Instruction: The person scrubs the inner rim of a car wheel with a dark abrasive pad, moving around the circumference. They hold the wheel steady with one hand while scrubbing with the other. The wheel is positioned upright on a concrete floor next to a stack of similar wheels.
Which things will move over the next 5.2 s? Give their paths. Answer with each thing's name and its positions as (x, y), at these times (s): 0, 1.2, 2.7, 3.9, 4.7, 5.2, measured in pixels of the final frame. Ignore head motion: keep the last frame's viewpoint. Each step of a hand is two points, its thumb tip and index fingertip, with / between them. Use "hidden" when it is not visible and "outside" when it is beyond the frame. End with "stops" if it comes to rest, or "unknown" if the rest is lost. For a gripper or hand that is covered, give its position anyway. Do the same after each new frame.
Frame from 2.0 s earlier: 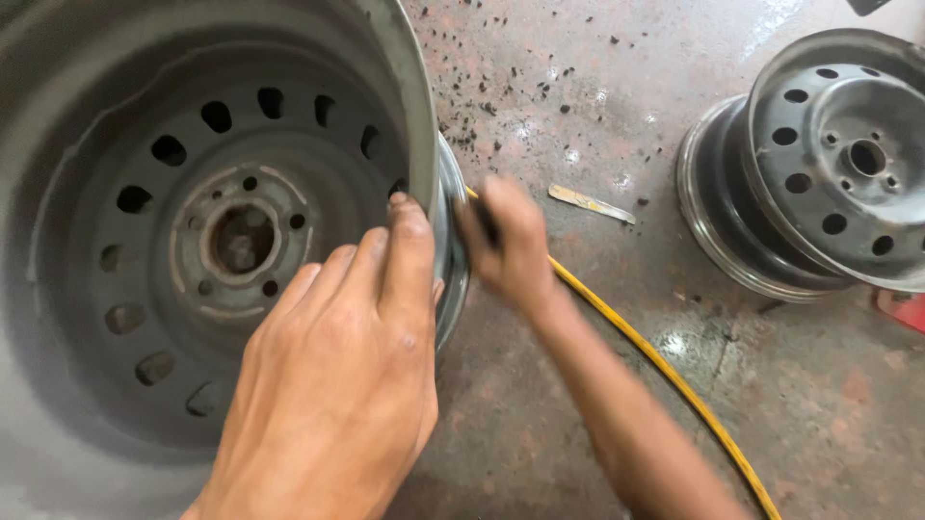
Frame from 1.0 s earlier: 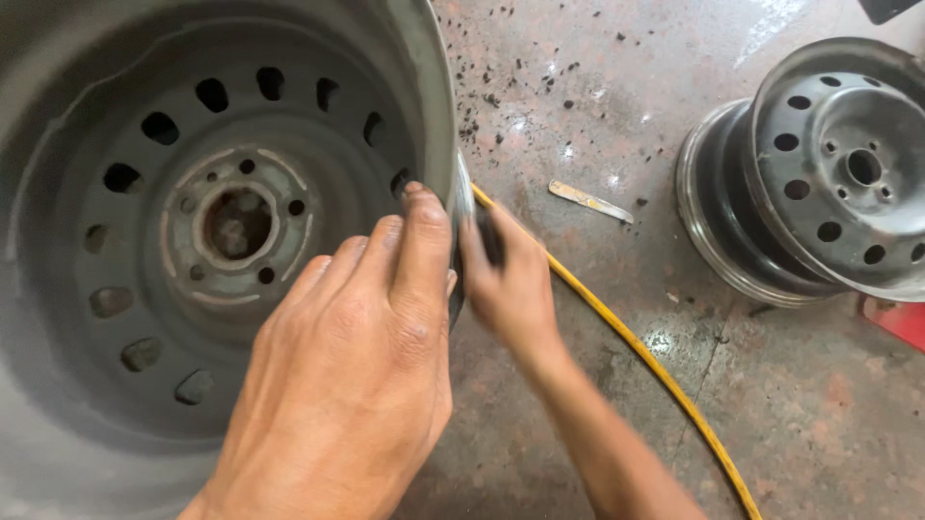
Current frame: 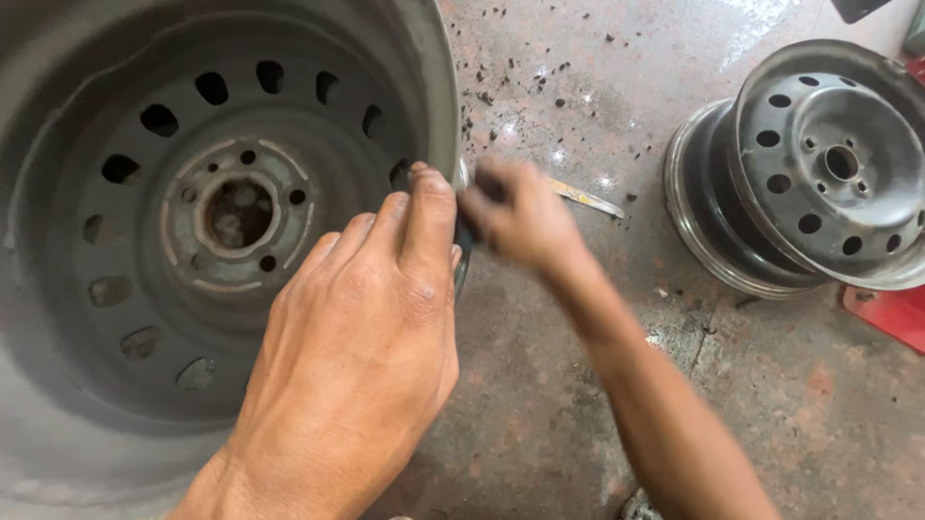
large gray steel wheel rim: (237, 212) (238, 223) (222, 221) (247, 196) (261, 196) (248, 197)
dark abrasive pad: (487, 188) (505, 243) (496, 197) (502, 180) (473, 108) (496, 204)
left hand: (436, 260)/(423, 177) (428, 275)/(423, 169) (413, 289)/(424, 173) (429, 287)/(428, 185) (423, 299)/(423, 191) (419, 294)/(426, 181)
right hand: (459, 190)/(461, 176) (479, 228)/(486, 255) (447, 184)/(477, 199) (469, 177)/(468, 160) (448, 120)/(442, 108) (465, 182)/(466, 171)

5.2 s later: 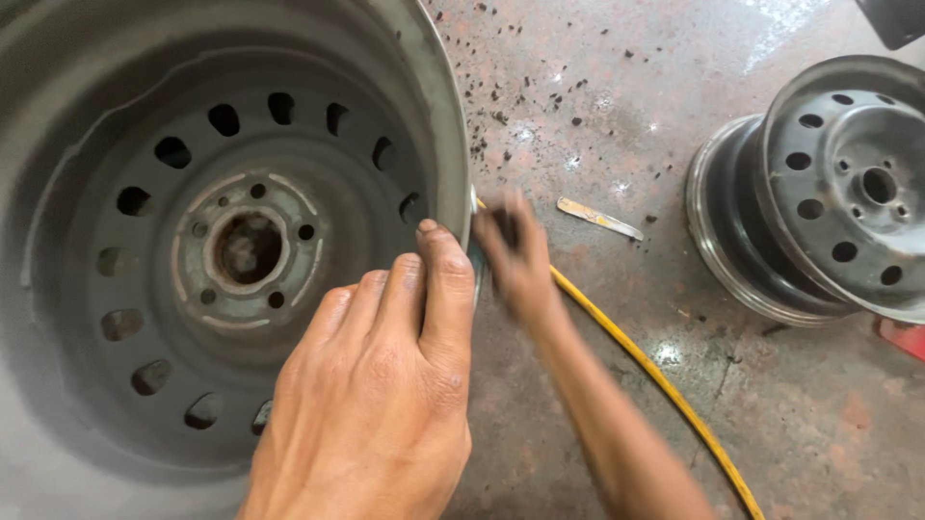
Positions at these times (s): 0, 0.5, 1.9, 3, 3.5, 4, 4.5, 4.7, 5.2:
large gray steel wheel rim: (247, 247) (244, 272) (258, 292) (257, 290) (246, 292) (239, 283) (249, 276) (242, 274) (235, 283)
dark abrasive pad: (504, 228) (491, 185) (503, 198) (502, 270) (477, 134) (493, 230) (471, 129) (500, 219) (484, 170)
left hand: (424, 341)/(432, 224) (415, 334)/(429, 222) (426, 325)/(436, 232) (460, 281)/(402, 303) (484, 266)/(418, 326) (477, 261)/(414, 322) (477, 263)/(417, 330) stops
right hand: (472, 206)/(473, 194) (464, 196)/(483, 188) (473, 212)/(489, 227) (470, 236)/(496, 237) (449, 147)/(483, 154) (462, 197)/(477, 205) (454, 147)/(465, 147) (464, 191)/(478, 193) (467, 184)/(486, 183)

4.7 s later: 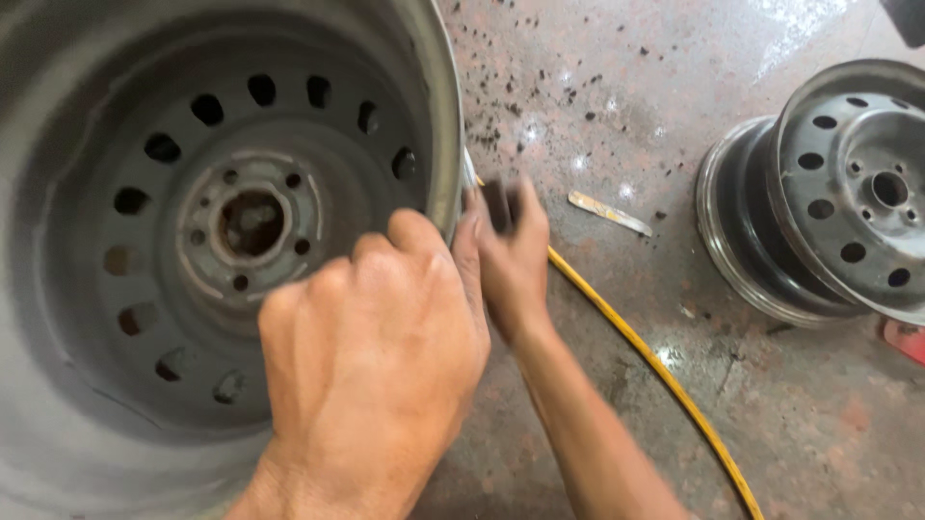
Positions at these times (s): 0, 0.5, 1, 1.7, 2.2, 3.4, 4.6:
large gray steel wheel rim: (252, 224) (244, 232) (237, 224) (238, 226) (237, 236) (233, 237) (234, 244)
dark abrasive pad: (499, 204) (485, 155) (504, 227) (533, 175) (504, 222) (504, 232) (480, 184)
right hand: (465, 175)/(479, 178) (468, 167)/(487, 168) (475, 195)/(483, 186) (506, 174)/(511, 162) (492, 255)/(489, 210) (484, 241)/(473, 195) (494, 217)/(458, 154)

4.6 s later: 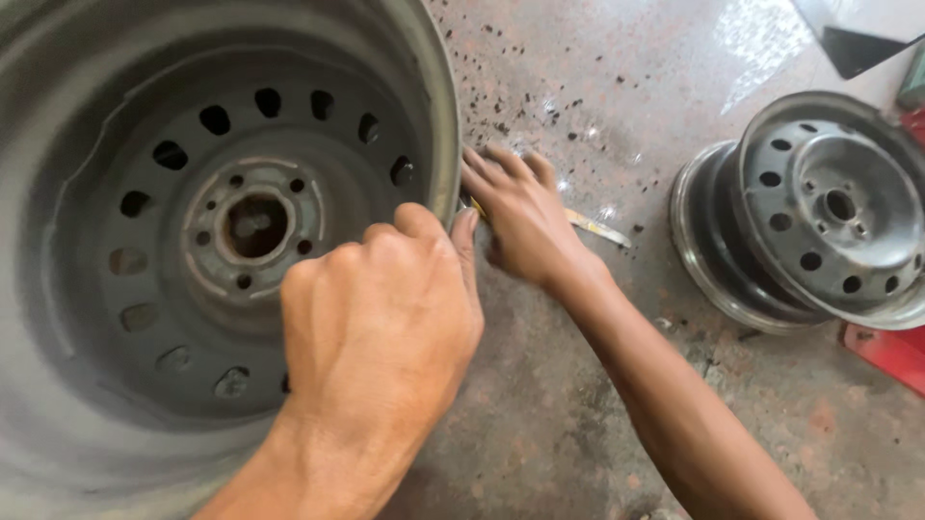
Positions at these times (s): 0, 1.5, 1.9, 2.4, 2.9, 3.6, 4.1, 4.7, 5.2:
large gray steel wheel rim: (256, 224) (251, 214) (252, 225) (251, 226) (255, 218) (246, 199) (247, 206) (244, 195) (245, 229)
dark abrasive pad: (476, 185) (496, 243) (484, 228) (481, 171) (476, 130) (480, 163) (483, 147) (497, 210) (490, 183)
right hand: (489, 217)/(455, 156) (464, 265)/(465, 208) (476, 233)/(465, 181) (457, 175)/(469, 158) (447, 152)/(459, 142) (454, 160)/(459, 142) (452, 163)/(462, 125) (464, 200)/(466, 178) (464, 189)/(458, 185)

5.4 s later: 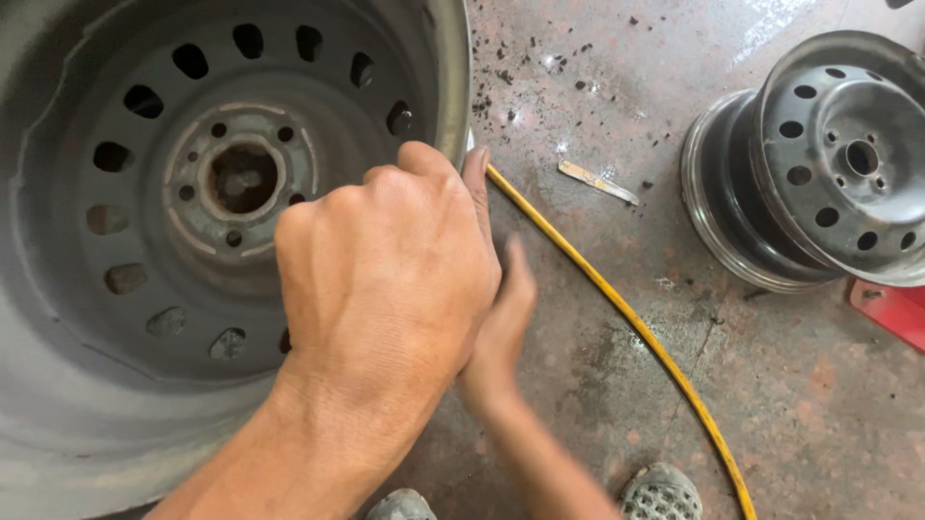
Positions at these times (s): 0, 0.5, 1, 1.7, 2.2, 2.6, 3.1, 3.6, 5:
large gray steel wheel rim: (243, 178) (256, 181) (271, 181) (260, 154) (261, 170) (282, 196) (249, 187) (252, 154) (246, 148)
dark abrasive pad: (502, 147) (502, 164) (493, 249) (502, 202) (504, 245) (629, 147) outside (509, 195) (506, 171)
left hand: (481, 160)/(422, 216) (481, 164)/(418, 218) (479, 158)/(416, 217) (485, 167)/(426, 228) (466, 203)/(410, 239) (378, 419)/(286, 422) (510, 200)/(420, 258) (478, 185)/(405, 253) (472, 208)/(404, 274)
right hand: (476, 185)/(466, 188) (481, 176)/(482, 177) (473, 208)/(480, 204) (471, 173)/(485, 168) (495, 232)/(500, 232) (658, 126)/(639, 105) outside (479, 175)/(495, 193) (474, 142)/(482, 132)

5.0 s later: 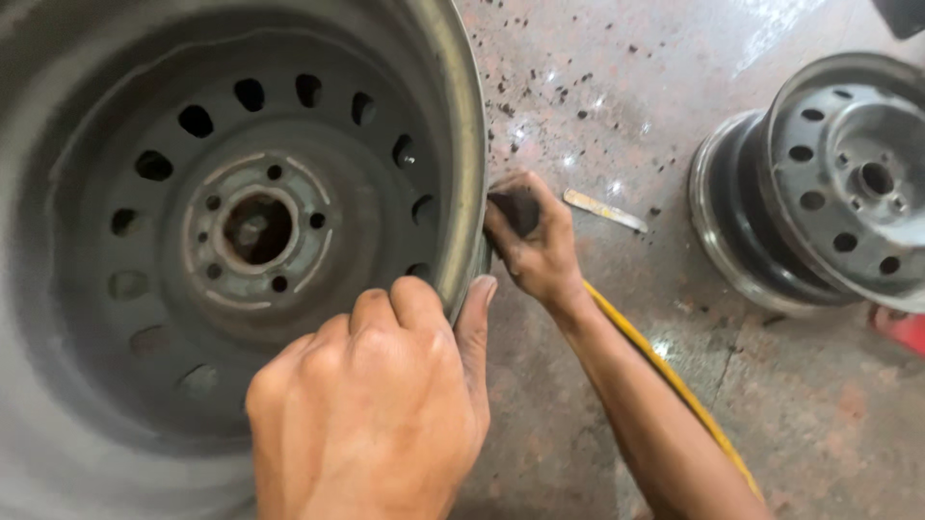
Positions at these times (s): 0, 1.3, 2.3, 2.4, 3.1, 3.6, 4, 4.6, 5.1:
dark abrasive pad: (515, 209) (519, 185) (512, 193) (508, 140) (497, 107) (502, 305) (519, 224) (510, 256) (499, 107)
left hand: (481, 275)/(414, 342) (479, 293)/(410, 351) (478, 275)/(410, 345) (477, 278)/(408, 346) (476, 279)/(406, 347) (478, 271)/(405, 340) (481, 263)/(405, 336) (473, 270)/(405, 340) (481, 281)/(412, 350)
right hand: (483, 181)/(491, 171) (476, 161)/(483, 145) (478, 165)/(487, 149) (471, 144)/(478, 136) (465, 140)/(475, 112) (478, 255)/(495, 263) (485, 214)/(496, 214) (480, 214)/(494, 218) (471, 143)/(484, 115)

